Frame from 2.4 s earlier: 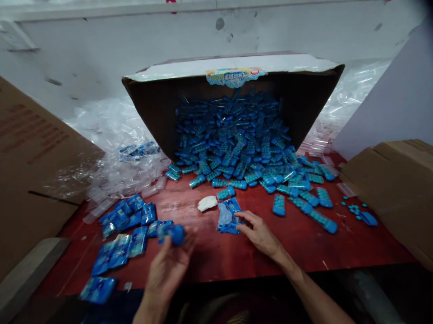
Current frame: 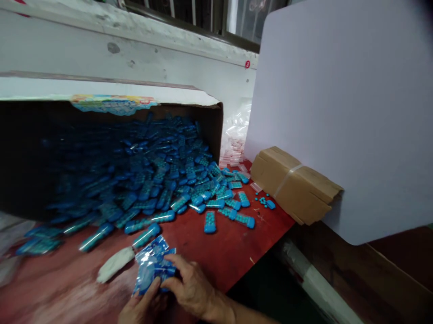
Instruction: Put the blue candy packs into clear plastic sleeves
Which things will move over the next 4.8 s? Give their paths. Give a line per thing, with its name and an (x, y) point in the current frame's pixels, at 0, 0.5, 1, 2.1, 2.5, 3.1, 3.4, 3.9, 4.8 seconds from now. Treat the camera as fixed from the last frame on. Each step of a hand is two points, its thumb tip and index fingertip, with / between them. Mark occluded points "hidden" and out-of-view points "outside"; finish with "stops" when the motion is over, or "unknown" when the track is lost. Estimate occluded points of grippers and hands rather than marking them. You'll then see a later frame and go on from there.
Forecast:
blue candy pack: (242, 219) (235, 233) (179, 260) (185, 260) (155, 293) (151, 298) (154, 296) (155, 296) (150, 298)
blue printed plastic sleeve: (154, 274) (152, 284) (143, 291) (147, 290) (145, 291) (144, 294) (140, 299) (131, 302) (138, 294)
left hand: (164, 278)/(161, 280) (142, 289)/(142, 297) (141, 294)/(145, 296) (130, 298)/(138, 300) (131, 295)/(138, 302) (130, 297)/(137, 302) (130, 297)/(138, 304) (139, 294)/(148, 289) (143, 293)/(152, 287)
right hand: (169, 278)/(166, 255) (235, 236)/(235, 227) (163, 270)/(164, 249) (193, 263)/(183, 252) (166, 294)/(155, 277) (163, 302)/(152, 285) (165, 300)/(154, 286) (163, 303)/(158, 290) (162, 304)/(157, 281)

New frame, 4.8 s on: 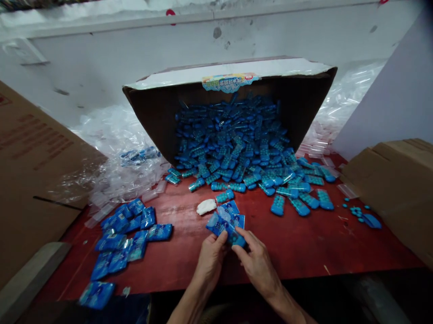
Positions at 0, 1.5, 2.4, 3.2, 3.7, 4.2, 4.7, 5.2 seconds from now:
blue printed plastic sleeve: (223, 229) (232, 236) hidden hidden hidden hidden hidden hidden
blue candy pack: (277, 205) (277, 205) (277, 205) (277, 205) (277, 205) (265, 207) (240, 235) (237, 239)
blue printed plastic sleeve: hidden hidden (229, 223) (227, 229) (231, 232) (227, 230) (223, 230) (221, 233)
left hand: (228, 231)/(231, 230) (235, 242)/(244, 239) (201, 241)/(205, 239) (228, 230)/(229, 233) (230, 230)/(232, 234) (221, 229)/(224, 238) (220, 227)/(224, 237) (218, 228)/(222, 232)
right hand: (239, 246)/(235, 228) (239, 251)/(235, 233) (239, 220)/(239, 225) (235, 223)/(236, 232) (252, 213)/(254, 215) (262, 214)/(264, 208) (244, 243)/(241, 230) (244, 249)/(237, 237)

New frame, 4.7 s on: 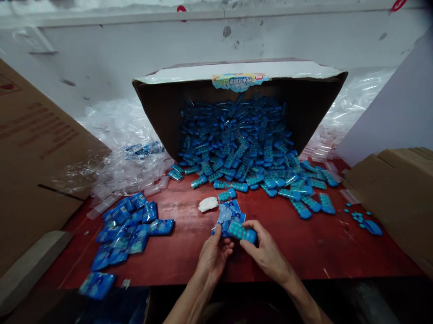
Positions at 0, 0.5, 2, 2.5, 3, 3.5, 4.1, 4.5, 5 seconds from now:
blue candy pack: (242, 233) (239, 237) (242, 234) (241, 236) (235, 240) (237, 243) (239, 245) stops
blue printed plastic sleeve: (224, 228) (221, 231) (221, 229) (222, 229) (226, 234) (232, 238) (233, 240) stops
left hand: (221, 225)/(225, 234) (219, 225)/(223, 230) (217, 227)/(222, 228) (220, 226)/(224, 227) (228, 230)/(231, 229) (235, 243)/(240, 234) stops
right hand: (246, 241)/(243, 229) (245, 247)/(238, 235) (246, 242)/(241, 227) (245, 245)/(240, 232) (242, 248)/(234, 232) (244, 263)/(238, 220) (245, 260)/(235, 227) (243, 260)/(234, 227) (245, 253)/(239, 224)

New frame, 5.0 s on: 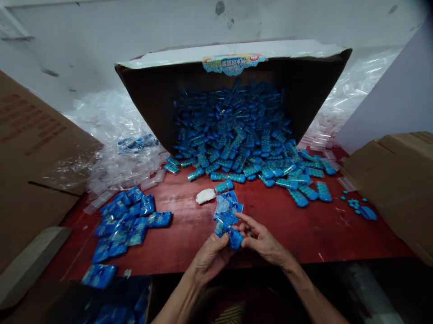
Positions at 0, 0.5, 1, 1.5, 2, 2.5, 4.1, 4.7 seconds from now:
blue candy pack: (233, 237) (231, 233) (232, 226) (232, 227) (232, 226) (231, 230) (147, 223) (147, 223)
blue printed plastic sleeve: (229, 233) (229, 230) (228, 223) (229, 225) (229, 224) (229, 227) (147, 223) (147, 223)
left hand: (230, 233)/(236, 225) (231, 232)/(238, 227) (228, 224)/(237, 220) (220, 220)/(226, 218) (217, 215)/(221, 214) (223, 220)/(230, 218) (127, 231)/(130, 227) (221, 215)/(225, 217)
right hand: (241, 242)/(236, 214) (238, 244)/(235, 215) (238, 237)/(238, 216) (239, 234)/(242, 215) (238, 235)/(241, 216) (237, 241)/(237, 215) (238, 210)/(236, 206) (239, 205)/(239, 209)

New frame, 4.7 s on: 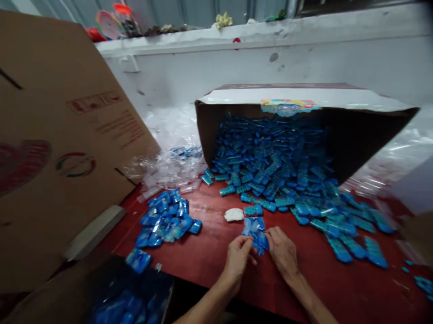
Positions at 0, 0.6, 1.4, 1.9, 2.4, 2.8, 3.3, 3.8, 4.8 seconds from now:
blue candy pack: (266, 204) (266, 204) (263, 201) (270, 208) (270, 215) (265, 240) (259, 244) (254, 247) (259, 246)
blue printed plastic sleeve: (259, 240) (254, 236) (256, 232) (256, 234) (252, 233) (248, 233) (248, 235) (249, 236) (255, 240)
left hand: (252, 238)/(253, 241) (256, 235)/(256, 237) (251, 227)/(250, 233) (246, 228)/(246, 235) (242, 228)/(242, 234) (244, 230)/(246, 236) (247, 232)/(250, 236) (249, 235)/(254, 233) (261, 245)/(265, 241)
right hand: (267, 233)/(267, 237) (261, 234)/(260, 236) (265, 208)/(263, 207) (272, 218)/(270, 218) (272, 220)/(269, 212) (269, 245)/(261, 234) (264, 251)/(257, 238) (266, 252)/(259, 234) (265, 257)/(263, 230)

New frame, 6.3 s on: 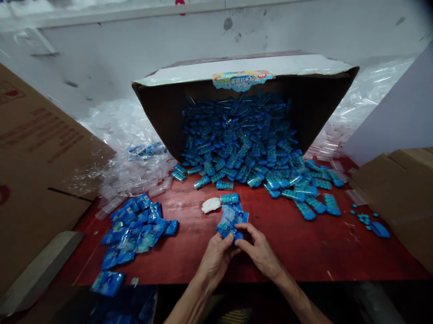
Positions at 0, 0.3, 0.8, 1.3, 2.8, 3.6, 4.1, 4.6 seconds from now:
blue candy pack: (233, 234) (231, 233) (152, 226) (145, 228) stops
blue printed plastic sleeve: (229, 230) (228, 230) (152, 226) (145, 228) stops
blue candy pack: (229, 199) (229, 199) (229, 199) (229, 199) (229, 199) (239, 225) (238, 228) (238, 230)
blue printed plastic sleeve: hidden hidden (232, 225) (234, 225) (225, 222) (224, 224) (222, 225) (220, 225)
left hand: (234, 235)/(237, 227) (233, 236)/(238, 227) (157, 229)/(147, 227) (228, 230)/(224, 224) (222, 222)/(224, 227) (215, 220)/(218, 227) stops
right hand: (237, 242)/(234, 228) (236, 247)/(234, 224) (242, 222)/(239, 218) (243, 215)/(243, 219) (230, 210)/(232, 222) (244, 230)/(239, 219) (243, 236)/(238, 225) (243, 237)/(238, 227)

